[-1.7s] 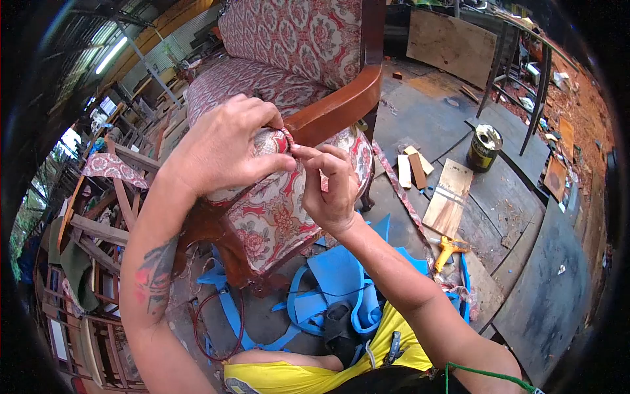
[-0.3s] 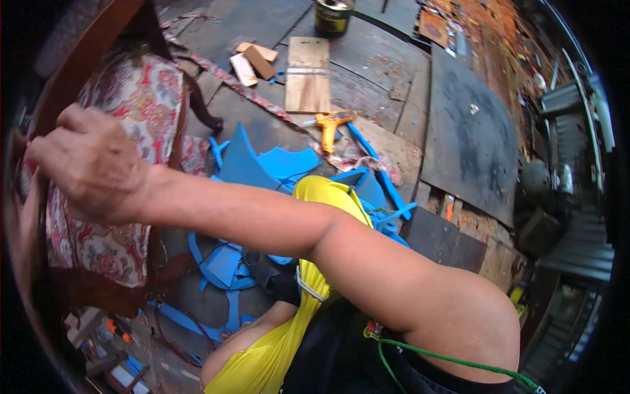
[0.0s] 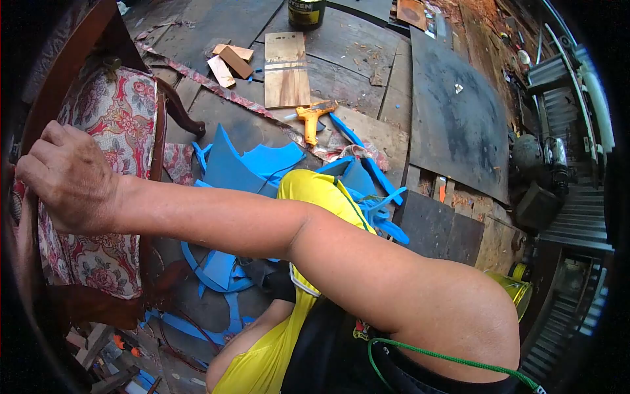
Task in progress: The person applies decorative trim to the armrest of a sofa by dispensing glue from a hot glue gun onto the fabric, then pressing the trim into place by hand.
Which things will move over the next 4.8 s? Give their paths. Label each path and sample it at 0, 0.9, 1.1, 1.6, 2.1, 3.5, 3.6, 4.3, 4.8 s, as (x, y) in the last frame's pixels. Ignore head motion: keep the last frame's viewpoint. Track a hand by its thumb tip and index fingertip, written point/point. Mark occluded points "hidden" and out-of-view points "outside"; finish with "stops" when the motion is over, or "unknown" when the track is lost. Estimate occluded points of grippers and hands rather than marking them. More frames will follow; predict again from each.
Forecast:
right hand: (43, 195)/(30, 172) (61, 187)/(51, 171) (234, 118)/(228, 101) (383, 157)/(390, 152) (381, 155)/(388, 156) (33, 177)/(22, 165) (36, 180)/(23, 172) stops

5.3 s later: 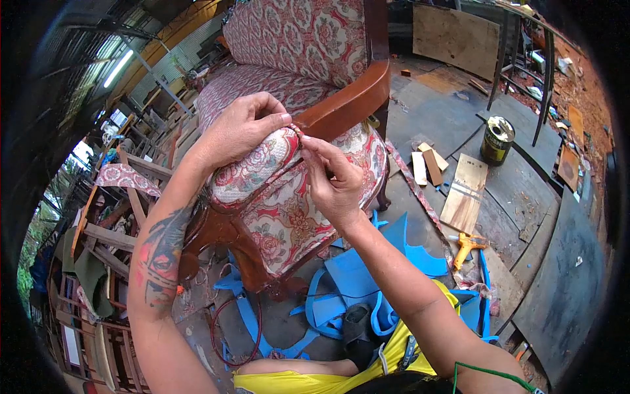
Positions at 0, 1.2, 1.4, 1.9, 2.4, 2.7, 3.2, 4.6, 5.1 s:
left hand: (287, 116)/(282, 120) (297, 124)/(286, 117) stops
right hand: (304, 153)/(304, 138) (307, 154)/(312, 140) (304, 155)/(310, 143) (305, 157)/(310, 150) (305, 156)/(307, 144) (306, 158)/(306, 143) (296, 163)/(304, 141) (285, 172)/(308, 140) (274, 183)/(309, 140)

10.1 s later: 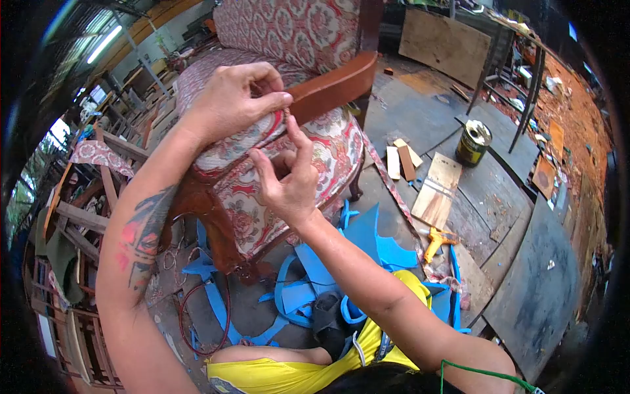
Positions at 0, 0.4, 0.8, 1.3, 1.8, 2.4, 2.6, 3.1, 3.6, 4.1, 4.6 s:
floral fabric piping trim: (286, 111) (289, 112) (295, 104) (294, 106) (283, 100) (287, 94) (280, 98) (291, 105) stops
left hand: (285, 98)/(275, 91) (286, 99)/(278, 91) (277, 76)/(286, 76) (267, 48)/(276, 72) (279, 316)/(265, 293) (305, 311)/(314, 309) (323, 313)/(328, 312) (340, 324)/(352, 316) (348, 321)/(360, 315) (348, 334)/(345, 325) (344, 327)/(342, 320)
right hand: (257, 154)/(295, 117) (259, 154)/(294, 118) (266, 150)/(298, 117) (266, 150)/(298, 116) (264, 146)/(296, 116) (269, 142)/(303, 112) (260, 144)/(295, 114) (266, 147)/(297, 115) (259, 155)/(298, 118) stops

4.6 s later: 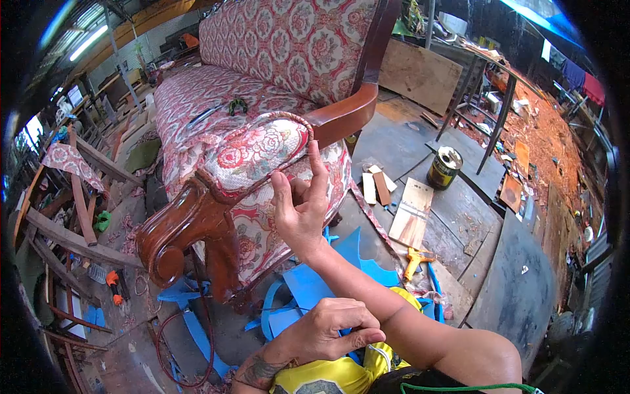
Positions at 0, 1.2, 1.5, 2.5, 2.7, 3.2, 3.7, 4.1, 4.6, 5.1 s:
yellow hot glue gun: (414, 258) (414, 258) (414, 258) (440, 181) (431, 91) (332, 34) (342, 55) (342, 57) (364, 58) (361, 82)
floral fabric piping trim: (311, 132) (301, 136) (301, 136) (301, 136) (301, 136) (301, 136) (294, 136) (294, 140) (293, 149) (296, 146)
left hand: (380, 339)/(373, 334) (338, 314)/(336, 311) (334, 316)/(336, 317) (259, 102)/(251, 114) (278, 134)/(267, 118) (274, 125)/(270, 116) (284, 122)/(281, 106) (291, 131)/(291, 112) (297, 139)/(291, 120) (299, 131)/(291, 119)
right hand: (272, 177)/(314, 143) (384, 214)/(391, 197) (423, 259)/(427, 262) (431, 190)/(434, 190) (444, 127)/(441, 117) (350, 63)/(333, 74) (340, 76)/(328, 83) (343, 72)/(331, 83) (394, 92)/(380, 111) (394, 124)/(388, 139)

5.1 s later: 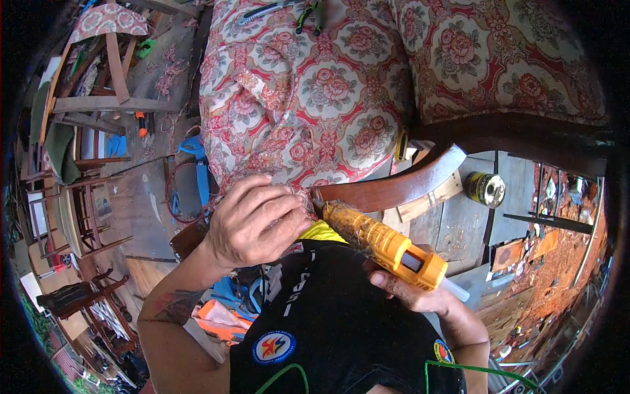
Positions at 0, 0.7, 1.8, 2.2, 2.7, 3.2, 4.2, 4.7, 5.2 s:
right hand: (368, 282)/(372, 263) (353, 282)/(363, 260) (354, 277)/(361, 258) (355, 277)/(360, 259) (357, 277)/(361, 258) (357, 277)/(359, 258) stops

